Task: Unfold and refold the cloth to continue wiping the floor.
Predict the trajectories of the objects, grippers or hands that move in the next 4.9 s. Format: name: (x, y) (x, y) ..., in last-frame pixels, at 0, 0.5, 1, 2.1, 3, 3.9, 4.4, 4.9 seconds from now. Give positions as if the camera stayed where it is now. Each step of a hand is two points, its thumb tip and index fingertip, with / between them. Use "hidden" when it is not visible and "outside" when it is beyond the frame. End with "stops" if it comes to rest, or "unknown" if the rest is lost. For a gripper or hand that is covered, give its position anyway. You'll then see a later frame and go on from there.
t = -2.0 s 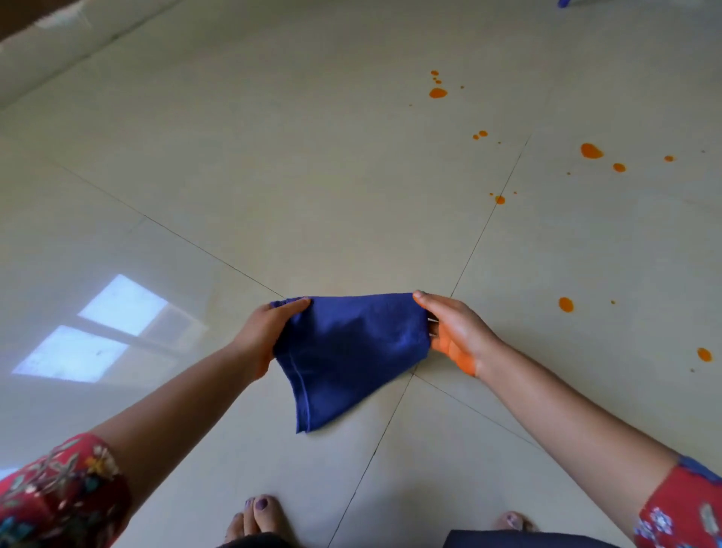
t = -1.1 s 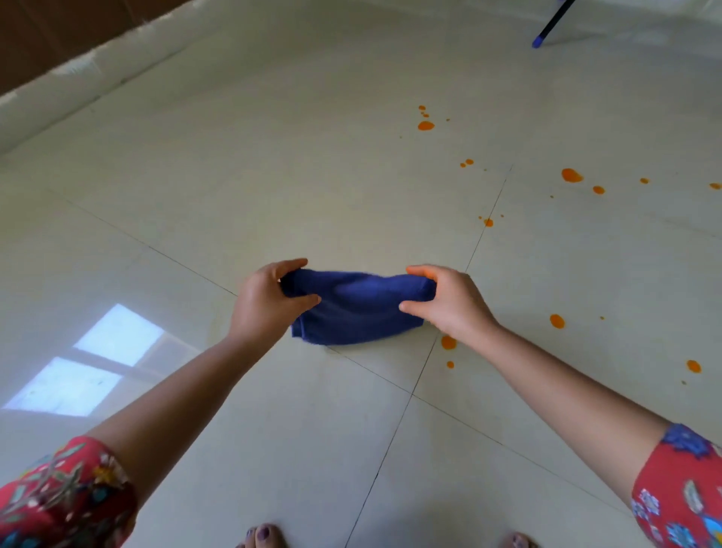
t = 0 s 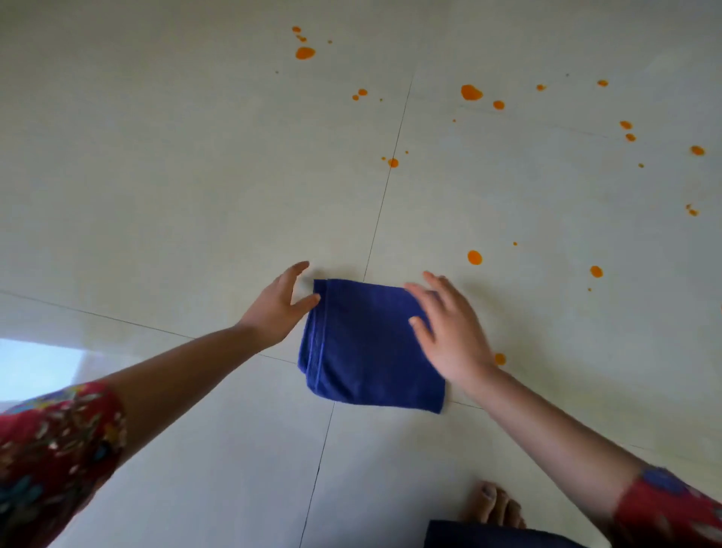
blue cloth: (375, 345) (396, 318) (375, 272) (523, 396) (555, 372) (535, 295) (533, 276) (566, 304)
left hand: (315, 294)/(308, 264) (306, 345)/(292, 290) (307, 346)/(292, 290) (414, 331)/(404, 295) (431, 332)/(411, 296) (426, 321)/(412, 285) (427, 323)/(412, 286) (420, 321)/(405, 289)
right hand: (415, 317)/(411, 287) (373, 318)/(368, 292) (350, 276)/(351, 253) (491, 395)/(488, 356) (520, 377)/(509, 341) (508, 291)/(508, 265) (505, 277)/(499, 251) (533, 298)/(531, 270)

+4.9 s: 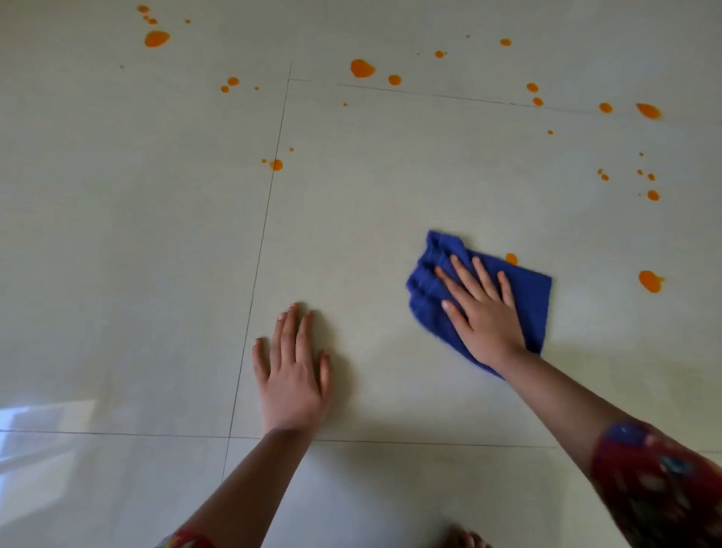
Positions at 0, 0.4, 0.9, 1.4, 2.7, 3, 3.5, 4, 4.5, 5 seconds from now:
blue cloth: (481, 303) (521, 324) (533, 318) (509, 318) (397, 260) (345, 215) (296, 196) (291, 177) (279, 161) (266, 99)
left hand: (320, 354)/(303, 316) (415, 349)/(384, 287) (417, 350)/(385, 286) (419, 352)/(386, 285) (266, 228)/(274, 187) (217, 174)/(227, 147) (202, 169)/(191, 139) (192, 166)/(189, 140) (160, 155)/(157, 130) (92, 79)/(74, 56)
right hand: (447, 301)/(444, 268) (489, 315)/(491, 287) (501, 311)/(502, 281) (476, 316)/(475, 284) (365, 262)/(370, 244) (311, 215)/(325, 185) (274, 216)/(262, 189) (276, 201)/(255, 179) (261, 187)/(240, 157) (240, 100)/(244, 80)

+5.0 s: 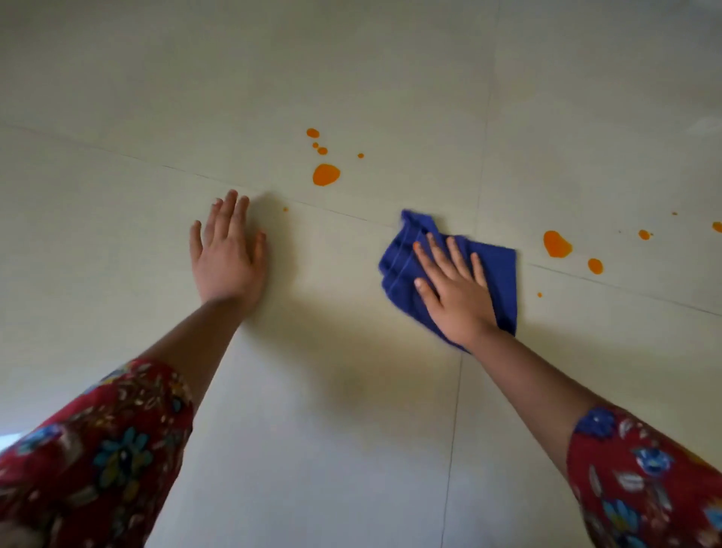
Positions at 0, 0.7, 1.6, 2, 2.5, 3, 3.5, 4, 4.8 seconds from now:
blue cloth: (451, 280) (391, 213) (312, 176) (309, 155) (376, 115) (384, 99) (381, 182) (382, 199) (368, 174)
left hand: (259, 234)/(241, 200) (250, 224)/(224, 195) (243, 228)/(225, 197) stops
right hand: (421, 278)/(422, 244) (364, 210)/(359, 188) (286, 181)/(278, 159) (277, 157)/(276, 127) (340, 105)/(350, 85) (348, 87)/(360, 68) (352, 182)/(352, 157) (355, 204)/(351, 179) (334, 180)/(337, 150)

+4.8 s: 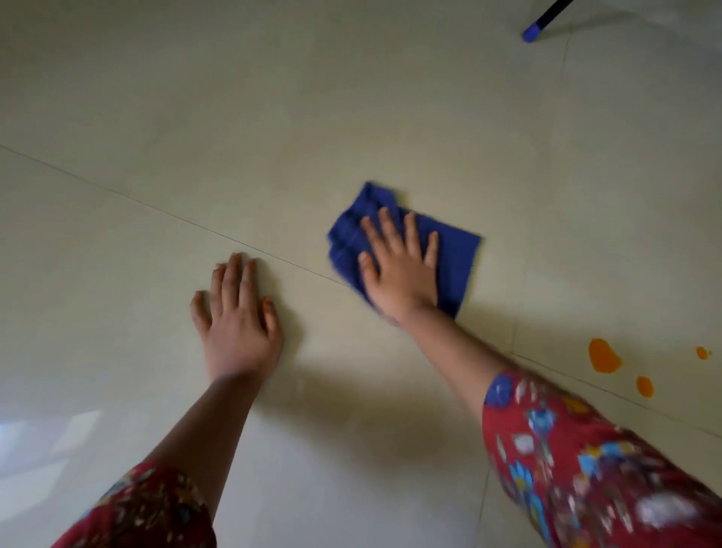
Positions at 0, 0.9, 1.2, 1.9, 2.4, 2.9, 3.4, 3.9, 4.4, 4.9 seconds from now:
blue cloth: (404, 251) (388, 231) (305, 351) (404, 325) (481, 274) (541, 218) (585, 261) (625, 430) (627, 462) (606, 460)
left hand: (266, 304)/(247, 261) (208, 355)/(182, 314) (203, 359)/(188, 317) (210, 355)/(191, 318) (345, 358)/(330, 312) (489, 386)/(452, 302) (500, 387)/(476, 315) (511, 400)/(499, 348) (507, 398)/(499, 350) (513, 399)/(501, 351)
right hand: (367, 254)/(373, 219) (349, 224)/(357, 196) (269, 380)/(247, 341) (371, 328)/(367, 291) (447, 275)/(442, 243) (510, 218)/(507, 193) (561, 256)/(549, 231) (585, 444)/(571, 399) (596, 468)/(581, 422) (573, 467)/(561, 422)

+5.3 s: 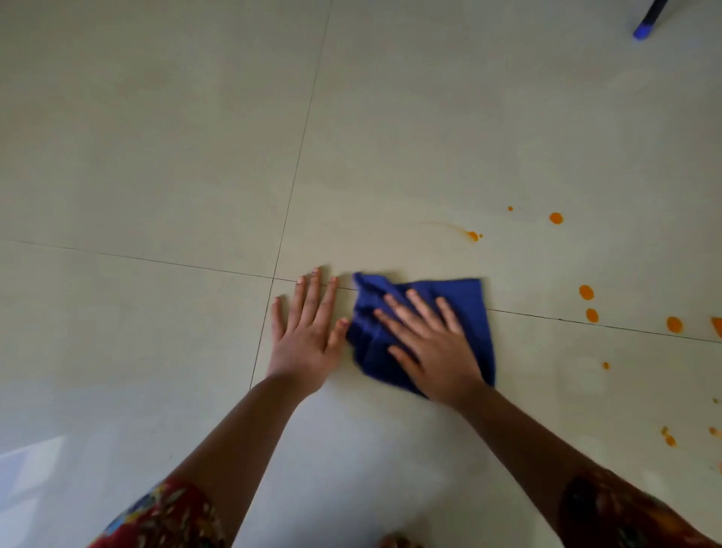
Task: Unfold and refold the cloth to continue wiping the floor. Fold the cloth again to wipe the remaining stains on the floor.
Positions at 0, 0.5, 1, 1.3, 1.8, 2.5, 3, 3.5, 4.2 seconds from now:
blue cloth: (422, 333) (432, 314) (403, 292) (477, 261) (495, 313) (400, 393) (477, 470) (558, 531) outside
left hand: (340, 318)/(331, 274) (350, 324)/(332, 276) (349, 325)/(333, 279) (349, 325)/(332, 279) (345, 357)/(336, 310) (354, 375)/(341, 363) (453, 480)/(444, 354) (524, 479)/(520, 467) outside
right hand: (391, 343)/(382, 307) (406, 326)/(394, 291) (372, 299)/(365, 265) (442, 254)/(448, 229) (457, 309)/(464, 280) (435, 379)/(446, 384) (513, 488)/(530, 424) outside/(637, 540) outside

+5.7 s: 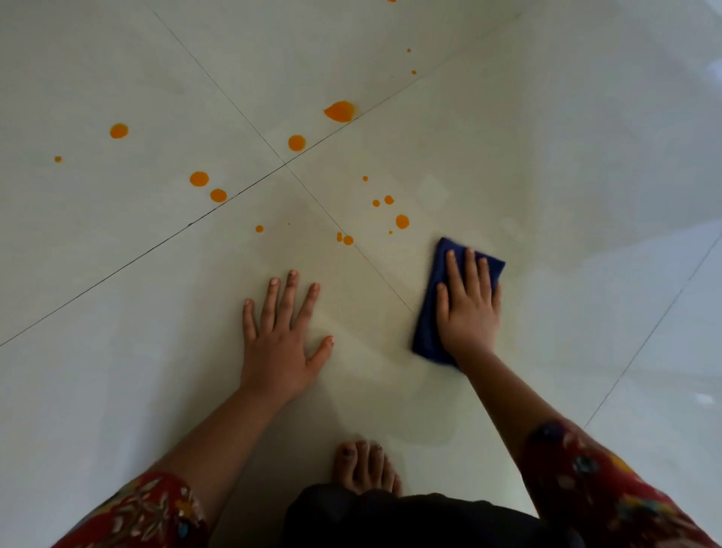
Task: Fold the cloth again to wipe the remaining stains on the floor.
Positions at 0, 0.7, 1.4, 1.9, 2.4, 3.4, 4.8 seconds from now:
blue cloth: (456, 301) (402, 250) (395, 215) (364, 228) (293, 255) (252, 237) (155, 183)
left hand: (328, 340)/(311, 288) (320, 323)/(309, 284) (237, 289)/(192, 238) (235, 284)/(195, 235) (136, 305)/(154, 245) (146, 253)/(142, 210) (72, 218)/(21, 186)
right hand: (443, 287)/(454, 256) (385, 237)/(388, 205) (381, 198)/(385, 170) (351, 216)/(348, 195) (272, 244)/(264, 216) (230, 228)/(231, 195) (131, 182)/(115, 151)

